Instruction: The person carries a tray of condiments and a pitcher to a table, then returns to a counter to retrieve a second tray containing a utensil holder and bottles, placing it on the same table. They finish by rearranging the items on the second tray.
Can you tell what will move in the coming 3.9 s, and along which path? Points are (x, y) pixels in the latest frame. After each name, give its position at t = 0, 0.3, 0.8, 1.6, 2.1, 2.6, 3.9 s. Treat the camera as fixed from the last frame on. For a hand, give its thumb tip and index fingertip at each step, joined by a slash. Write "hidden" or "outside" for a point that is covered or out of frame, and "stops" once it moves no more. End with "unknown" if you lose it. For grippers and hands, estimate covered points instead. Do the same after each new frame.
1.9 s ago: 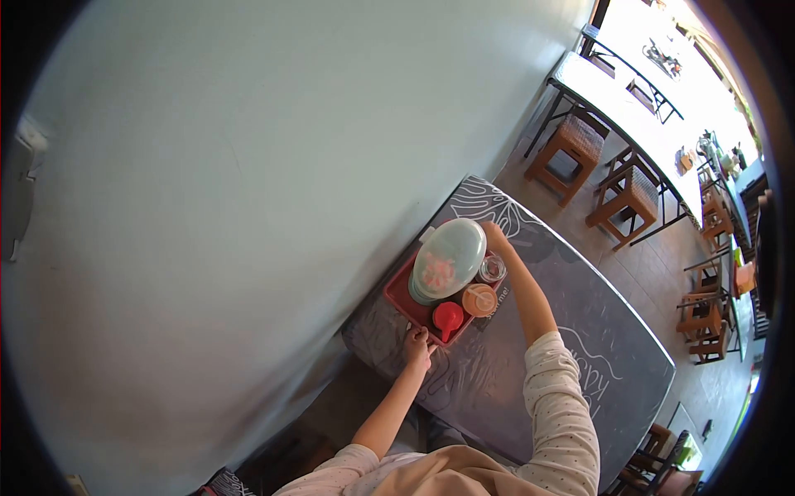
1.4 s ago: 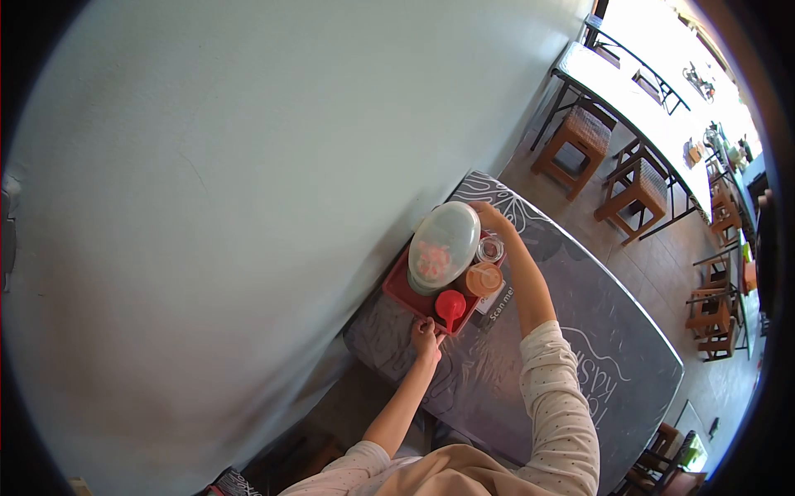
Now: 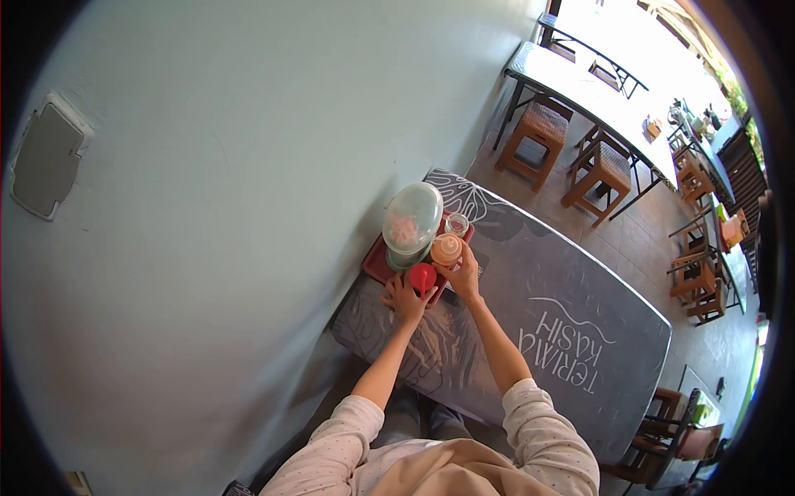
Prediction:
left hand: (436, 291)/(410, 272) (431, 289)/(408, 273) (431, 292)/(408, 272) (417, 348)/(393, 327) (399, 361)/(377, 343) (401, 361)/(380, 345) (422, 359)/(409, 345)
right hand: (437, 262)/(456, 237) (437, 264)/(455, 238) (438, 270)/(460, 241) (445, 271)/(473, 242) (436, 269)/(449, 240) (441, 275)/(451, 243) (433, 295)/(444, 281)

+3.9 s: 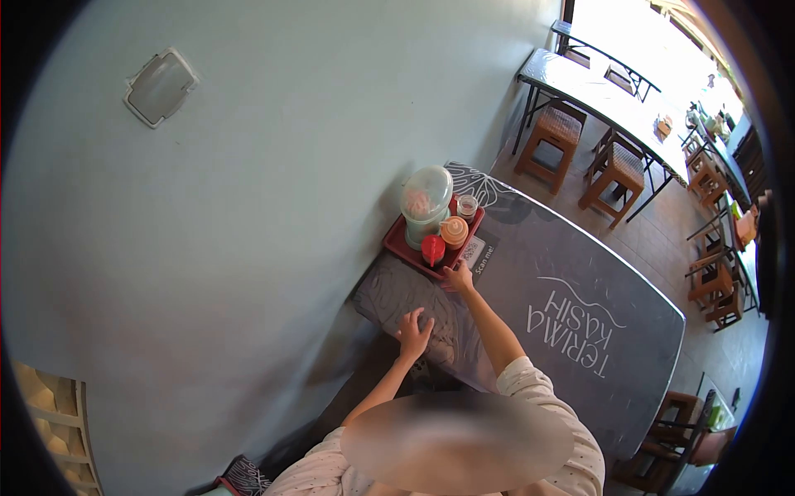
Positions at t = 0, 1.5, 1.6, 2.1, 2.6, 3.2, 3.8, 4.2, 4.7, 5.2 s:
orange sauce squeeze bottle: (453, 232) (465, 219) (464, 224) (461, 227) (461, 228) (461, 228) (461, 228) (461, 228) hidden hidden
right hand: (446, 268)/(457, 258) (458, 238)/(477, 220) (455, 239)/(475, 220) (454, 242)/(474, 221) (451, 270)/(471, 253) (496, 382)/(473, 373) (482, 470)/(508, 463) outside outside outside

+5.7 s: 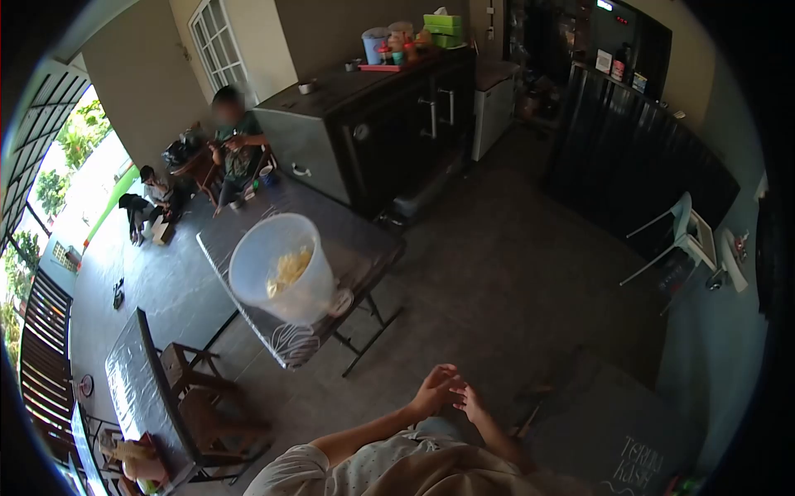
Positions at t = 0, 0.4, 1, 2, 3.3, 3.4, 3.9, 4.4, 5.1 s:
red condiment tray with blue utensil holder: (383, 56) (383, 56) (383, 56) (404, 60) (413, 76) (414, 79) (426, 88) (463, 121) (531, 190)
left hand: (451, 375)/(456, 374) (487, 236)/(487, 216) (467, 136)/(466, 134) (425, 83)/(432, 86) (429, 73)/(422, 77) (431, 74)/(421, 78) (457, 80)/(441, 88) (506, 107)/(496, 120) (560, 175)/(558, 196)
right hand: (462, 381)/(455, 379) (471, 190)/(455, 192) (433, 67)/(429, 63) (426, 61)/(426, 60) (435, 64)/(427, 68) (434, 66)/(426, 70) (434, 72)/(430, 74) (444, 102)/(445, 109) (497, 160)/(501, 179)

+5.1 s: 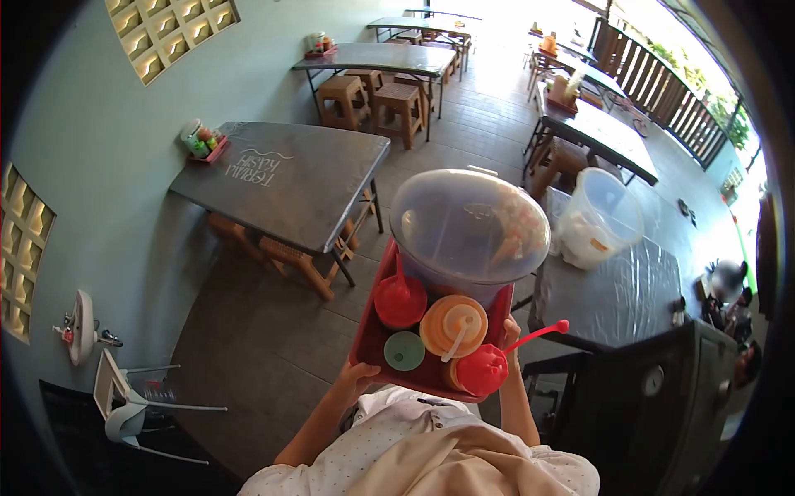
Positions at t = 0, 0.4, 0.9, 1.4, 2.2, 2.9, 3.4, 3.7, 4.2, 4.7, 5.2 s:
red condiment tray with blue utensil holder: (437, 316) (447, 190) (465, 101) (478, 64) (482, 39) (464, 24) (438, 20) (421, 16) (403, 16) (393, 22) (387, 21)
left hand: (376, 367)/(381, 337) (405, 219)/(409, 210) (439, 111)/(442, 111) (460, 65)/(462, 68) (471, 41)/(471, 44) (460, 27)/(458, 29) (441, 22)/(437, 24) (423, 18)/(421, 20) (403, 17)/(402, 19) (392, 23)/(393, 23) (385, 24)/(385, 24)
right hand: (510, 320)/(493, 301) (499, 196)/(485, 193) (498, 107)/(491, 107) (501, 70)/(496, 70) (497, 40)/(493, 41) (475, 23)/(471, 25) (448, 19)/(444, 21) (430, 15)/(427, 16) (411, 14)/(409, 16) (402, 22)/(400, 24) (399, 19)/(398, 22)

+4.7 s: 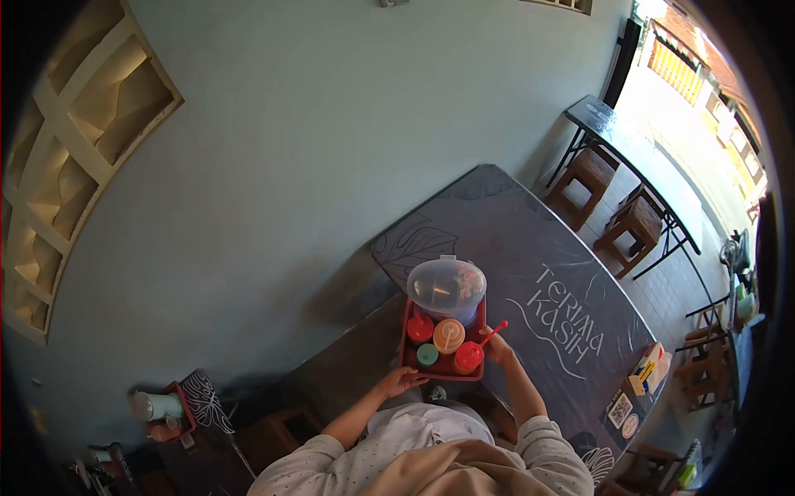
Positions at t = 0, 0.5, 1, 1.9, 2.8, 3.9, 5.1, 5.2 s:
red condiment tray with blue utensil holder: (443, 330) (439, 280) (454, 272) (463, 253) (465, 216) stops
left hand: (413, 372)/(420, 367) (410, 321)/(411, 320) (440, 318)/(443, 320) (435, 262)/(436, 265) (443, 230)/(444, 232) (443, 227)/(442, 230) (430, 311)/(442, 291) (432, 308)/(440, 288)
right hand: (481, 331)/(475, 326) (489, 296)/(479, 300) (469, 314)/(470, 316) (492, 279)/(493, 280) (497, 233)/(499, 234) (494, 230)/(496, 232) (435, 269)/(405, 268) (439, 269)/(409, 266)

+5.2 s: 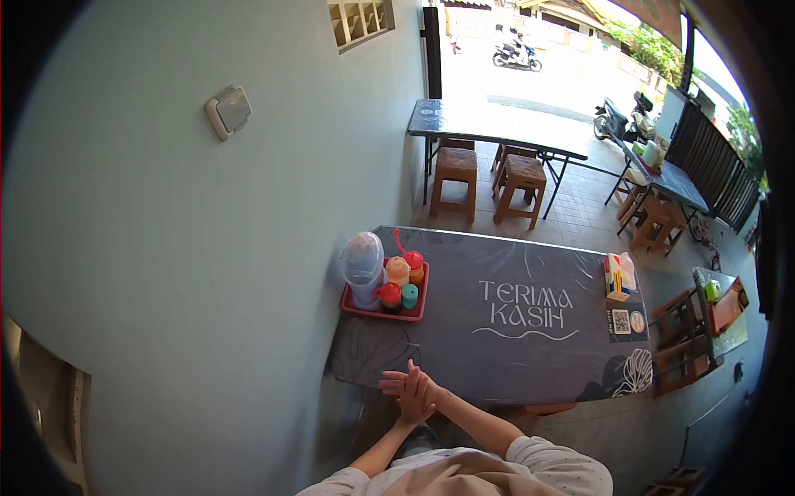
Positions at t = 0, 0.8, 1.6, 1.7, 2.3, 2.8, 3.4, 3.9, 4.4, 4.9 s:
left hand: (432, 395)/(426, 375) (537, 482)/(541, 474) (638, 451)/(636, 442) (663, 472)/(655, 473) unknown
right hand: (412, 361)/(384, 374) (567, 490)/(557, 483) outside unknown

